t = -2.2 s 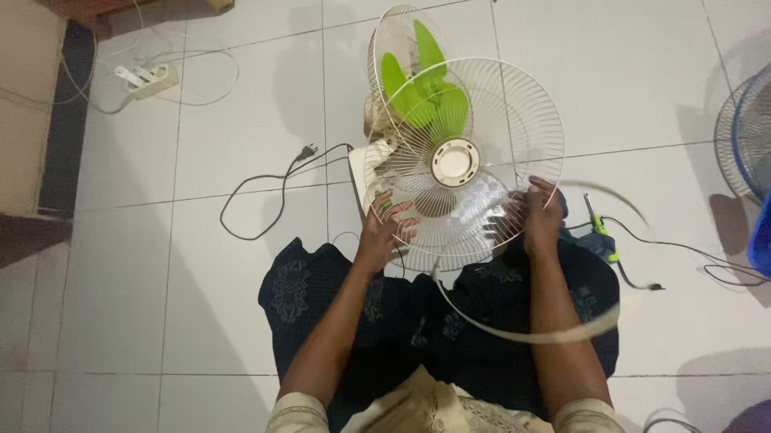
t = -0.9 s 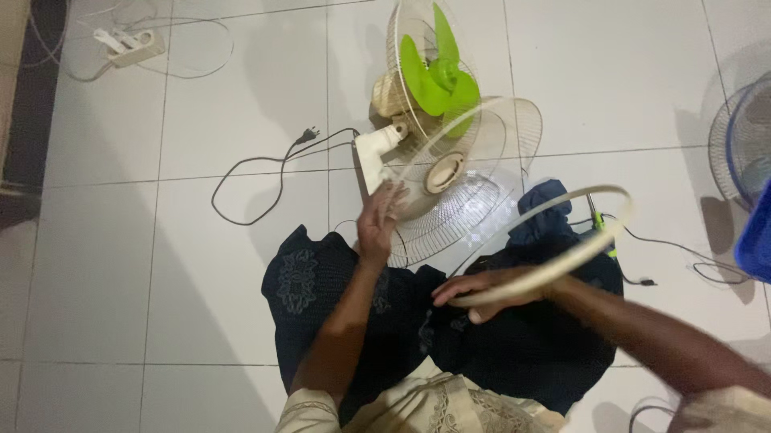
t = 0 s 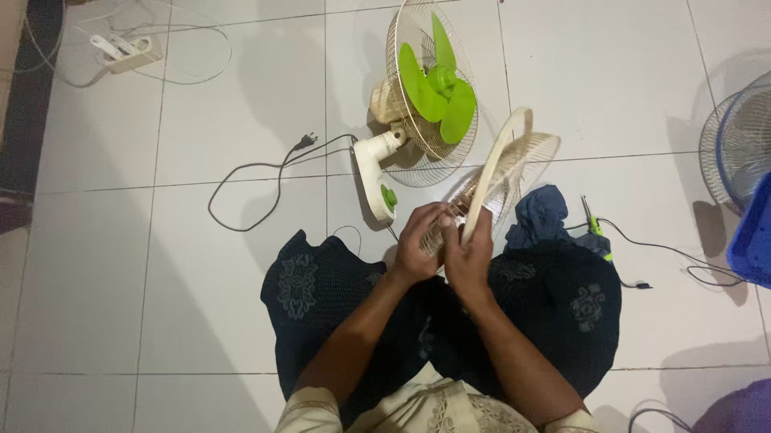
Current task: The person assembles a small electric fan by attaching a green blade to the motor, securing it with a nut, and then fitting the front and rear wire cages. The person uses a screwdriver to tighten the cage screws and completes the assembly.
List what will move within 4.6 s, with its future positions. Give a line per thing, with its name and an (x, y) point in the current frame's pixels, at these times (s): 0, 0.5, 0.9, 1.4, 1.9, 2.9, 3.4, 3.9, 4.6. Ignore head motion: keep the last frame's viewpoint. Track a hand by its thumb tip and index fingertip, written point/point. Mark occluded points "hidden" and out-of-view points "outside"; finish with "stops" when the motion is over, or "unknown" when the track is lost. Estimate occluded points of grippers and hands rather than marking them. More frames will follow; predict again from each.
white wire front fan cage: (488, 192) (537, 208) (499, 217) (483, 213) (574, 181) (487, 206) (463, 218) (454, 206) (450, 198)
cream plastic cage rim ring: (494, 178) (564, 178) (510, 180) (475, 162) (560, 148) (476, 197) (462, 218) (454, 209) (451, 202)
fan body with green blades and rear cage: (410, 108) (410, 108) (410, 108) (410, 108) (407, 107) (395, 82) stops
left hand: (457, 242)/(443, 204) (423, 198)/(425, 184) (386, 197)/(396, 191) (367, 191)/(379, 196) (398, 214)/(381, 179) (389, 168)/(390, 174) (389, 196)/(393, 199) (375, 193)/(387, 203) (370, 199)/(381, 214)
right hand: (447, 217)/(465, 198) (642, 229)/(631, 218) (623, 186)/(599, 182) (609, 212)/(573, 201) (645, 220)/(622, 201) (573, 204)/(554, 209) (548, 199)/(530, 207) (528, 212)/(530, 209) (536, 215)/(525, 212)

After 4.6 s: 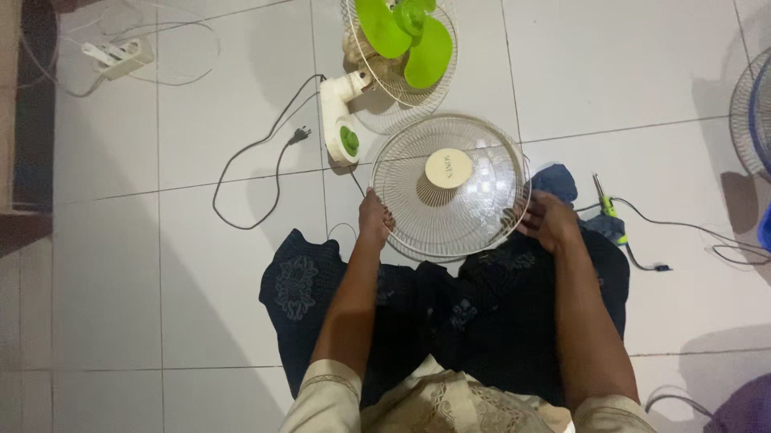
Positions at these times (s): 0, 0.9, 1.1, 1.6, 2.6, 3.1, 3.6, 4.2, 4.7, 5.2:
white wire front fan cage: (449, 182) (442, 191) (442, 190) (453, 183) (447, 173) (454, 162) (474, 179) (452, 152) (463, 145) (503, 123)
cream plastic cage rim ring: (451, 186) (444, 195) (444, 194) (456, 181) (449, 164) (456, 154) (476, 169) (454, 144) (467, 139) (507, 123)
left hand: (368, 188)/(379, 202) (369, 201)/(376, 208) (367, 202)/(375, 210) (366, 191)/(378, 199) (349, 185)/(362, 186) (354, 182)/(365, 186) (368, 178)/(381, 181) (347, 170)/(364, 178) (366, 169)/(376, 178) (416, 186)/(398, 172)
right hand: (541, 195)/(530, 192) (522, 207)/(519, 209) (518, 201)/(519, 208) (545, 185)/(528, 187) (541, 190)/(535, 183) (551, 188)/(543, 177) (575, 194)/(567, 187) (554, 186)/(543, 170) (567, 178)/(558, 162) (616, 163)/(607, 149)

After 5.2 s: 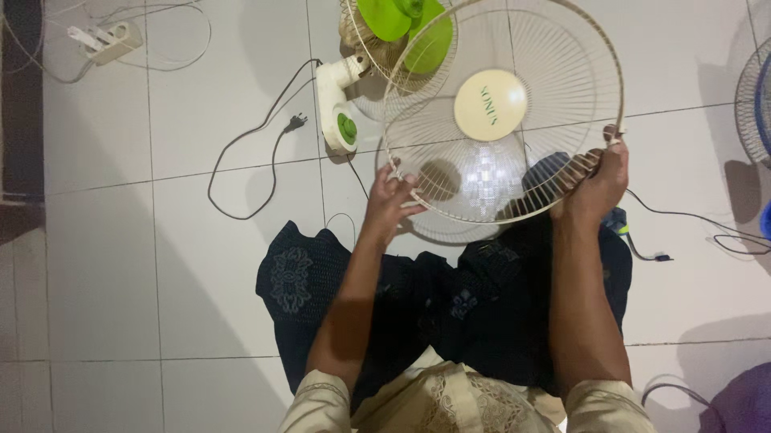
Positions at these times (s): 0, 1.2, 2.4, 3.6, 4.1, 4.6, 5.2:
white wire front fan cage: (499, 106) (467, 160) (447, 194) (437, 180) (437, 186) (438, 181) (439, 175)
cream plastic cage rim ring: (502, 106) (474, 141) (439, 188) (437, 171) (436, 177) (438, 172) (439, 165)
left hand: (411, 173)/(393, 161) (364, 158)/(331, 119) (454, 184)/(437, 149) (432, 184)/(406, 161) (478, 204)/(436, 153) (469, 197)/(437, 152) (442, 177)/(406, 133)
right hand: (615, 145)/(606, 130) (614, 148)/(592, 147) (456, 143)/(449, 135) (487, 155)/(480, 143) (474, 158)/(468, 147) (475, 153)/(468, 141) (496, 162)/(484, 147)

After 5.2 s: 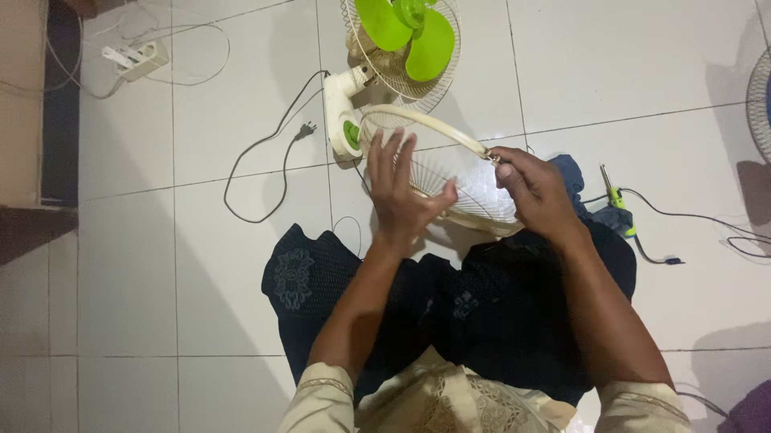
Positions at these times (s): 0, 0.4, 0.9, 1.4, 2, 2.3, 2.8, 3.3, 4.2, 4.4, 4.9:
white wire front fan cage: (443, 178) (438, 177) (444, 170) (489, 147) (466, 168) (463, 175) (493, 163) (511, 146) (483, 154) (481, 156) (475, 158)
cream plastic cage rim ring: (443, 168) (438, 168) (449, 158) (498, 141) (478, 167) (475, 175) (499, 167) (514, 153) (483, 163) (480, 164) (473, 164)
green-handled screwdriver: (613, 196) (613, 196) (613, 196) (613, 196) (613, 196) (613, 196) (613, 196) (613, 196) (603, 196) (609, 198) (677, 184)
left hand: (448, 180)/(411, 138) (398, 154)/(363, 122) (381, 142)/(356, 115) (384, 178)/(400, 174) (385, 197)/(396, 193) (390, 191)/(413, 194) (401, 189)/(415, 193) (458, 205)/(467, 199) (450, 221)/(447, 213) (445, 222)/(443, 214) (440, 220)/(433, 213)
right hand: (499, 165)/(488, 150) (501, 173)/(487, 163) (530, 166)/(522, 156) (610, 151)/(600, 141) (566, 170)/(556, 153) (546, 181)/(540, 166) (544, 173)/(551, 158) (499, 192)/(515, 184) (602, 198)/(616, 193) (604, 201)/(621, 200) (674, 202)/(688, 186)

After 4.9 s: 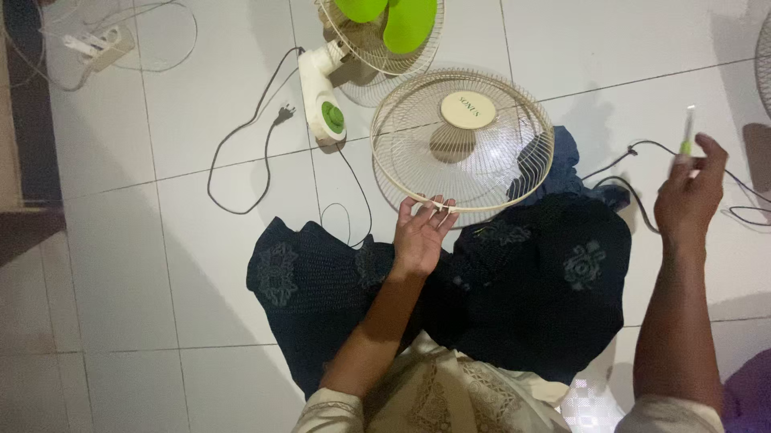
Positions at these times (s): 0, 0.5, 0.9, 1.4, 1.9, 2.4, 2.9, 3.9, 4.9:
green-handled screwdriver: (687, 147) (502, 231) (495, 222) (494, 219) (494, 219) (495, 220) (493, 221) (493, 223) (523, 223)
right hand: (683, 167)/(699, 148) (503, 244)/(501, 219) (499, 237)/(497, 213) (503, 234)/(500, 209) (504, 232)/(508, 210) (503, 233)/(507, 217) (505, 227)/(504, 220) (503, 225)/(501, 225) (520, 233)/(529, 239)

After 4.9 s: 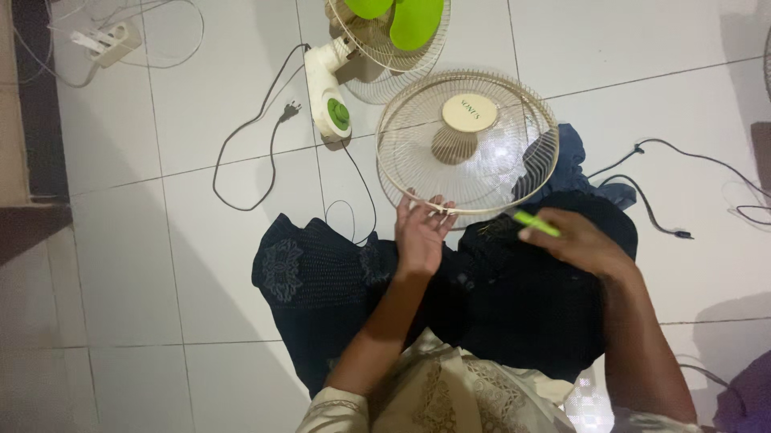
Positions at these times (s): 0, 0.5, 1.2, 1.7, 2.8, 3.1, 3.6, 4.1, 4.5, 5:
white wire front fan cage: (469, 136) (468, 138) (483, 127) (481, 112) (462, 107) (493, 60) (548, 29) (550, 39) (538, 35) (486, 47)
cream plastic cage rim ring: (467, 143) (470, 145) (486, 129) (482, 108) (457, 95) (489, 52) (540, 22) (541, 28) (529, 23) (479, 41)
fan body with green blades and rear cage: (369, 29) (369, 29) (369, 29) (369, 29) (369, 29) (369, 29) (357, 1) (366, 2) (396, 37) (420, 88)
green-handled screwdriver: (528, 220) (567, 172) (597, 170) (620, 157) (602, 151) (619, 138) (596, 144) (596, 151) (593, 147) (596, 154)
left hand: (426, 207)/(414, 190) (409, 199)/(417, 196) (400, 182)/(402, 177) (355, 164)/(380, 168) (313, 194)/(331, 182) (315, 145)/(344, 139) (374, 56)/(339, 52) (370, 64)/(347, 41) (383, 100)/(377, 84) (407, 149)/(410, 125)
right hand: (525, 231)/(534, 236) (543, 173)/(553, 167) (572, 173)/(582, 149) (593, 169)/(607, 127) (605, 141)/(596, 114) (624, 120)/(612, 94) (617, 126)/(600, 114) (613, 131)/(590, 110) (612, 123)/(591, 119) (612, 123)/(593, 100)

